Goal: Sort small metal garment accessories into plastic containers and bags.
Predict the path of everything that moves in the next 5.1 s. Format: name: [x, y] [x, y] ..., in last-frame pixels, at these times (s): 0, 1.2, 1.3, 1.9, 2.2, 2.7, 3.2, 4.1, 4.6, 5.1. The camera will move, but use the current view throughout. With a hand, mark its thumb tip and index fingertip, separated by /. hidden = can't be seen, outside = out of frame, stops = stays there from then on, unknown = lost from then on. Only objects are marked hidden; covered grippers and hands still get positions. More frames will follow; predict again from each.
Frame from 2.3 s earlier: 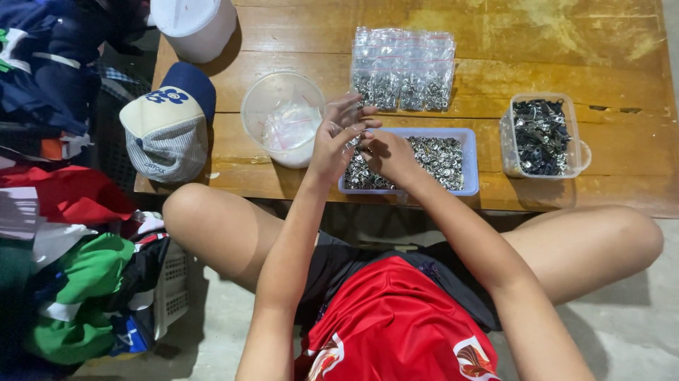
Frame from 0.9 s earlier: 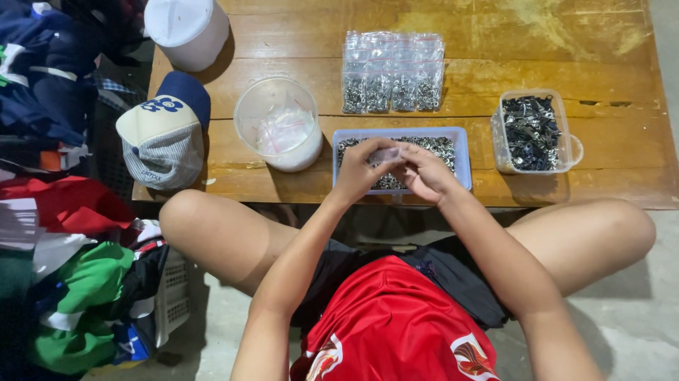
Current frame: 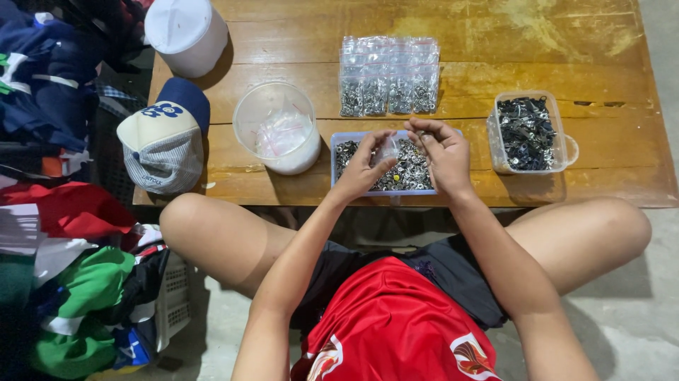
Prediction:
small clear zip bag: [384, 151] [305, 128] [302, 125] [311, 131] [330, 135] [326, 135] [330, 136] [335, 137] [353, 137] [355, 137]
left hand: [398, 160]/[395, 131] [271, 113]/[303, 85] [272, 112]/[294, 86] [299, 120]/[309, 92] [325, 122]/[330, 98] [325, 123]/[329, 97] [327, 125]/[333, 99] [337, 126]/[342, 104] [359, 135]/[364, 117] [362, 137]/[366, 118]
right hand: [422, 136]/[417, 122] [368, 158]/[362, 154] [360, 162]/[353, 157] [375, 171]/[374, 169] [412, 173]/[410, 169] [363, 160]/[363, 157] [369, 155]/[363, 153] [457, 126]/[453, 135] [413, 151]/[413, 147] [417, 148]/[418, 147]

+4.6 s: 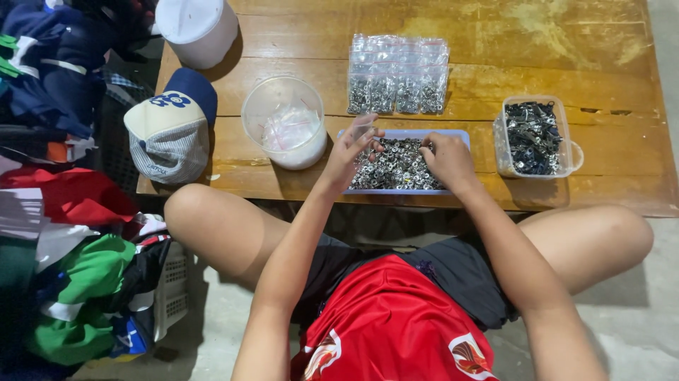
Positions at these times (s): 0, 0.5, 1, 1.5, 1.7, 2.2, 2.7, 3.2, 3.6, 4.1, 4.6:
small clear zip bag: [363, 135] [365, 136] [365, 137] [369, 138] [370, 141] [386, 147] [395, 163] [399, 158] [397, 158] [393, 165] [397, 160]
handful of silver metal snaps: hidden hidden hidden hidden [438, 145] [425, 146] [425, 146] [414, 143] hidden hidden hidden
left hand: [369, 134]/[375, 116] [373, 135]/[377, 117] [373, 135]/[377, 116] [375, 137]/[379, 118] [363, 128]/[383, 120] [392, 145]/[400, 131] [412, 174]/[403, 147] [412, 170]/[403, 144] [415, 171]/[407, 143] [411, 173]/[404, 156] [410, 171]/[396, 157]
right hand: [421, 152]/[421, 148] [425, 150]/[426, 149] [428, 144]/[428, 141] [418, 148]/[417, 145] [431, 134]/[429, 134] [440, 121]/[421, 126] [433, 122]/[420, 126] [411, 144]/[406, 126] [411, 152]/[384, 139] [409, 150]/[379, 138] [407, 136]/[397, 120]

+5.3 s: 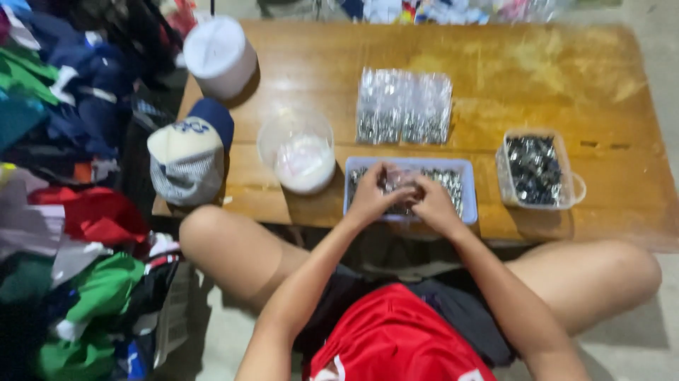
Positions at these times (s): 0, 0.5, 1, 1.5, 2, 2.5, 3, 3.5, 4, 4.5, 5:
small clear zip bag: [399, 181] [401, 180] [397, 177] [392, 189] [388, 195] [330, 166] [332, 164] [334, 168] [337, 165] [338, 164] [343, 166]
left hand: [411, 192]/[395, 176] [405, 194]/[397, 181] [404, 191]/[398, 180] [370, 176]/[402, 170] [380, 181]/[404, 173] [305, 154]/[343, 138] [317, 156]/[339, 139] [325, 156]/[341, 139] [328, 156]/[345, 141] [329, 156]/[346, 141] [337, 157]/[351, 143]
right hand: [401, 201]/[401, 189] [405, 201]/[400, 185] [403, 197]/[399, 186] [402, 206]/[399, 200] [397, 204]/[392, 198] [400, 192]/[396, 186] [375, 202]/[368, 194] [352, 191]/[351, 184] [351, 203]/[352, 203] [366, 185]/[364, 188] [397, 173]/[400, 174]

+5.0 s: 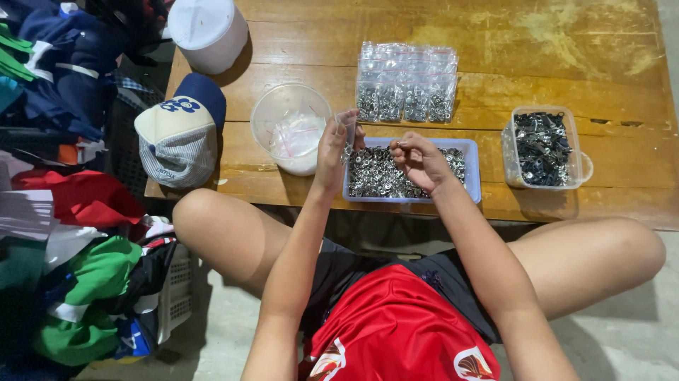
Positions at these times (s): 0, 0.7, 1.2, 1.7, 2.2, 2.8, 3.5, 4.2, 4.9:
handful of silver metal snaps: [404, 152] [397, 155] [391, 157] [387, 158] [384, 160] [386, 161] [389, 162] hidden hidden
right hand: [402, 144]/[405, 145] [366, 164]/[364, 159] [386, 148]/[382, 146] [368, 171]/[364, 168] [382, 150]/[379, 149] [365, 177]/[362, 175] [382, 145]/[377, 153] [393, 118]/[396, 122] [387, 125]/[392, 124]

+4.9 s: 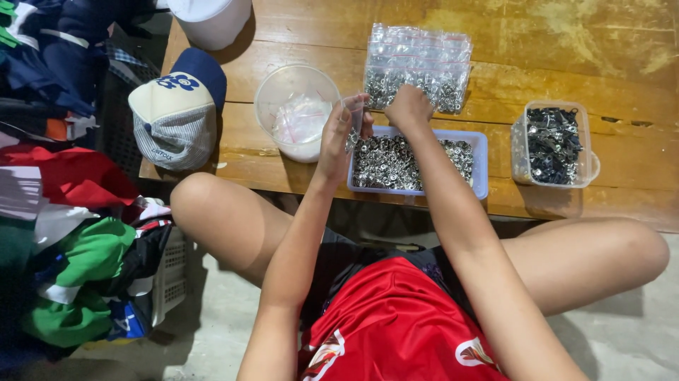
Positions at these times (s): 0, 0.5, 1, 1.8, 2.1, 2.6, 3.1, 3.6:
left hand: [343, 111]/[364, 96] [344, 113]/[365, 98] [349, 112]/[369, 98] [348, 111]/[368, 96] [348, 111]/[368, 96] [347, 110]/[368, 96] [348, 111]/[368, 97] [359, 113]/[377, 102]
right hand: [394, 112]/[399, 111] [404, 111]/[404, 110] [395, 125]/[391, 127] [385, 140]/[382, 138] [410, 134]/[406, 135] [403, 144]/[389, 141] [376, 160]/[373, 157] [377, 155]/[377, 156]

